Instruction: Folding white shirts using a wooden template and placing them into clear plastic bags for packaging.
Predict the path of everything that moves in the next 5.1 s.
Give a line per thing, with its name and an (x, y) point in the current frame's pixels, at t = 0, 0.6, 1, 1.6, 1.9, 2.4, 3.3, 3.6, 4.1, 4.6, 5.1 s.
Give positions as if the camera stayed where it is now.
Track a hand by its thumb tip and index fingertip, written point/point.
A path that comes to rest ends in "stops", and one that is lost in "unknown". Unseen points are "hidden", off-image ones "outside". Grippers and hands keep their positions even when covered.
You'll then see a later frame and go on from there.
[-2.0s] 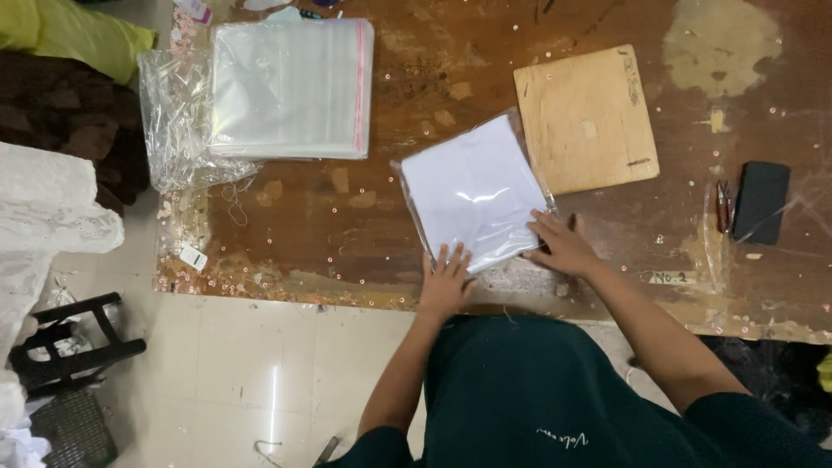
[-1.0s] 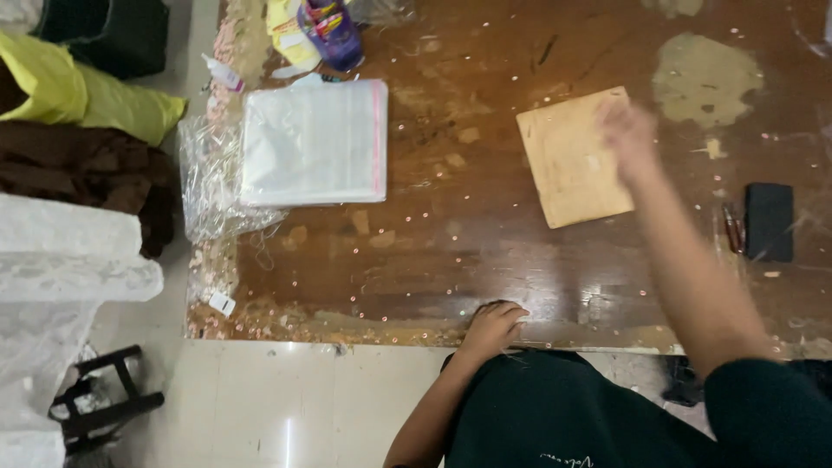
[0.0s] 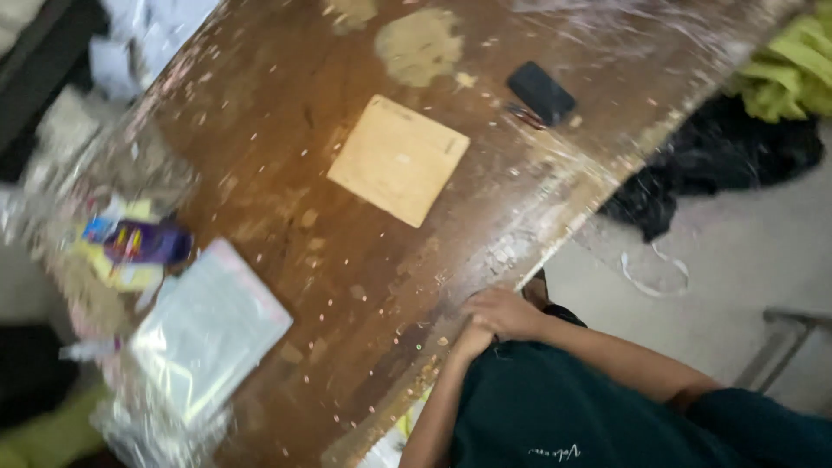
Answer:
white short-sleeved collared shirt: hidden hidden outside outside outside outside (591, 349) (545, 254) (410, 315) (411, 313) (393, 283)
left hand: (495, 320)/(497, 313) outside outside outside outside outside (507, 374)/(503, 372) (484, 344)/(486, 340) (404, 403)/(382, 404) (392, 337)/(375, 325) (366, 305)/(353, 295)
right hand: (479, 326)/(471, 320) (608, 459)/(609, 448) outside outside outside outside (692, 318)/(694, 322) (522, 164)/(521, 162) (427, 319)/(412, 298) (459, 279)/(456, 255) (442, 234)/(441, 217)

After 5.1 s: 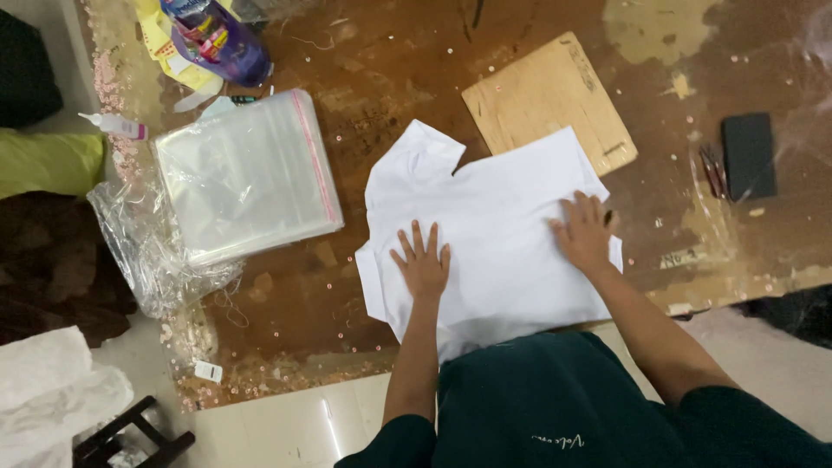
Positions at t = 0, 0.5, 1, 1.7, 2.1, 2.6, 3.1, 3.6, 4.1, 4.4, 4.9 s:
white short-sleeved collared shirt: (487, 243) (481, 231) (496, 269) (496, 269) (496, 269) (496, 269) (511, 256) (515, 251) (512, 245) (506, 235) (490, 217)
square wooden folding board: (549, 107) (543, 109) (674, 67) (435, 267) (421, 266) (404, 260) stops
left hand: (446, 246)/(434, 225) (442, 243)/(429, 222) (436, 333)/(420, 315) (374, 340)/(363, 326) (370, 336)/(358, 325) (370, 349)/(350, 343) (463, 371)/(444, 355) (427, 317)/(435, 314) (464, 327)/(457, 305) (456, 318)/(453, 299) (394, 173)/(377, 157)
right hand: (557, 220)/(565, 200) (605, 131)/(635, 138) (708, 103)/(735, 87) (482, 220)/(489, 207) (465, 296)/(463, 271) (567, 327)/(569, 311) (604, 308)/(616, 312) (615, 290)/(637, 278) (533, 326)/(532, 299) (587, 298)/(600, 275) (541, 164)/(544, 149)

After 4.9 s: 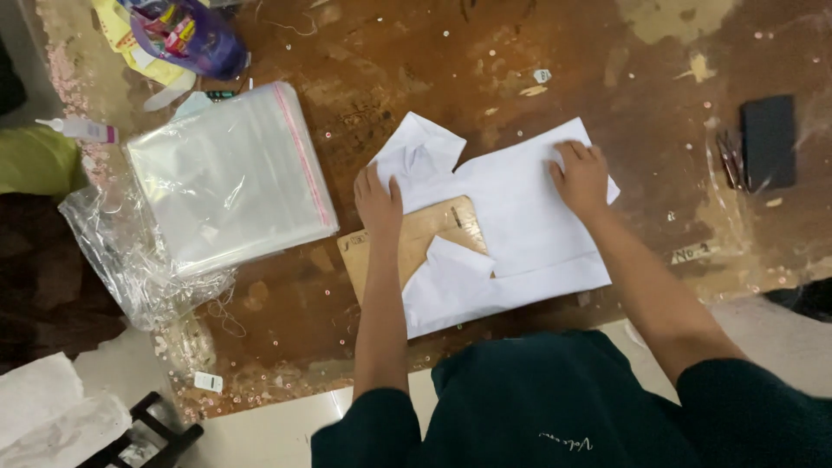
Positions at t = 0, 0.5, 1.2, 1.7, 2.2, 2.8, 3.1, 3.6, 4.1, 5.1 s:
white short-sleeved collared shirt: (501, 227) (499, 241) (504, 270) (503, 260) (497, 259) (424, 296) (432, 293) (442, 299) (455, 281) (454, 300)
square wooden folding board: (413, 250) (413, 250) (413, 250) (413, 250) (413, 250) (379, 276) (384, 272) (513, 308) (512, 298) (516, 290)
left hand: (394, 182)/(376, 165) (396, 227)/(390, 216) (485, 303)/(469, 278) (568, 318)/(565, 282) (590, 304)/(588, 276) (412, 356)/(407, 348) (405, 340)/(400, 343) (434, 373)/(429, 363) (451, 353)/(438, 341) (422, 315)/(413, 299)
right hand: (554, 166)/(557, 150) (560, 177)/(561, 171) (515, 243)/(518, 213) (591, 194)/(601, 166) (562, 171)/(555, 159) (381, 237)/(372, 226) (414, 240)/(407, 220) (494, 249)/(487, 245) (519, 247)/(524, 232) (531, 313)/(525, 310)

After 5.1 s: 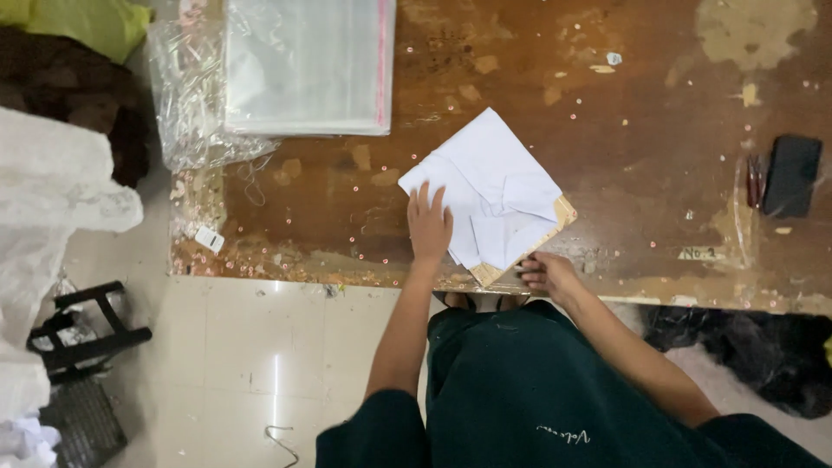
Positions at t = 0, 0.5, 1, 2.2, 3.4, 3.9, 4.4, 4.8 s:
white short-sleeved collared shirt: (484, 192) (484, 186) (485, 186) (508, 189) (514, 189) (571, 216) (600, 242) (552, 247)
square wooden folding board: (523, 247) (556, 267) (668, 214) (644, 139) stops
clear plastic bag: hidden hidden hidden hidden (307, 38) (439, 176) (455, 189) (480, 160)
left hand: (445, 210)/(443, 189) (469, 182)/(465, 159) (517, 246)/(518, 223) (504, 231)/(499, 202) (377, 111)/(376, 114) (471, 255)/(466, 250) (511, 246)/(514, 221) (516, 194)/(534, 190)
right hand: (536, 255)/(530, 257) (599, 301)/(596, 308) (676, 287)/(679, 291) (508, 202)/(506, 202) (514, 197)/(524, 203) (568, 224)/(574, 230) (593, 261)/(603, 258) (571, 275)/(568, 262)

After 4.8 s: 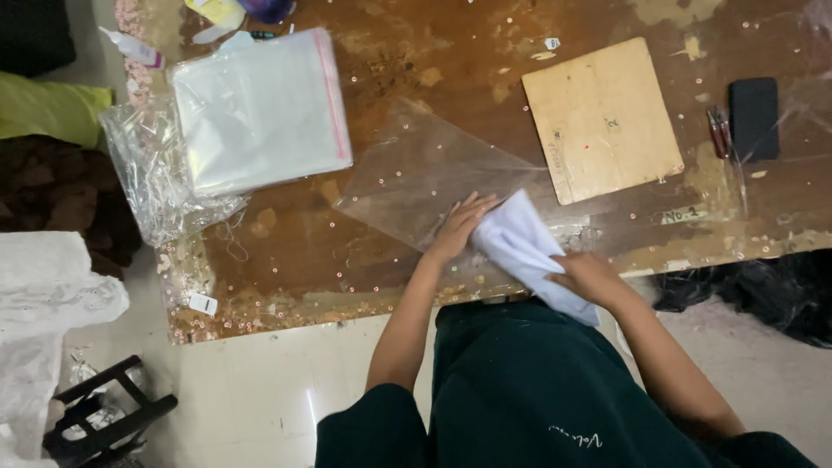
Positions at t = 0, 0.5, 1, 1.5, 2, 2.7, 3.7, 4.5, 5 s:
white short-sleeved collared shirt: (530, 252) (513, 220) (503, 197) (521, 216) (555, 201) (533, 200) (465, 229) stops
clear plastic bag: (439, 185) (486, 176) (492, 198) (497, 208) (509, 183) (493, 185) (480, 200) (466, 185) (462, 191)
left hand: (481, 210)/(499, 202) (560, 275)/(573, 262) (587, 305)/(602, 275) (480, 256)/(444, 245) (534, 206)/(511, 178) (483, 273)/(445, 240) (463, 291)/(459, 283) (447, 277)/(447, 271) (444, 275)/(453, 272)
right hand: (554, 277)/(549, 264) (537, 265)/(538, 255) (487, 220)/(501, 201) (526, 233)/(547, 203) (519, 218)/(517, 218) (547, 244)/(560, 222) (541, 279)/(544, 256) (506, 280)/(505, 260) (461, 288)/(457, 282)

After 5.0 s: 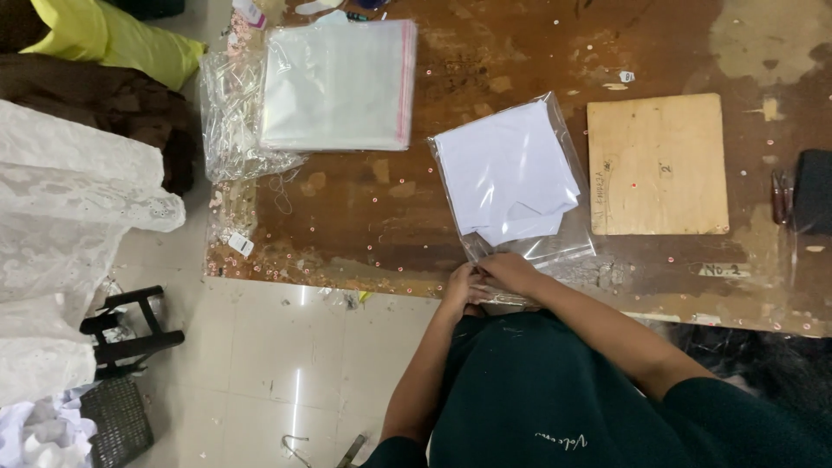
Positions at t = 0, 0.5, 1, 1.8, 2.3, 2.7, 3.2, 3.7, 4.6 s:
white short-sleeved collared shirt: (506, 172) (506, 172) (506, 172) (506, 172) (506, 172) (506, 172) (506, 172) (487, 200) hidden
clear plastic bag: (511, 189) (513, 182) (506, 189) (509, 189) (509, 197) (504, 198) (507, 201) (492, 204) hidden
left hand: (475, 262)/(483, 263) (481, 263)/(488, 264) (452, 257)/(461, 266) (463, 280)/(460, 278) (456, 261)/(452, 262) (456, 257)/(448, 258) (502, 283)/(508, 257) (505, 286)/(516, 265) (527, 296)/(535, 282)
right hand: (486, 282)/(484, 275) (499, 288)/(497, 283) outside (583, 269)/(576, 264) (582, 251)/(586, 254) (572, 243)/(577, 235) (527, 283)/(524, 254) (549, 223)/(555, 199) (712, 22)/(718, 7)

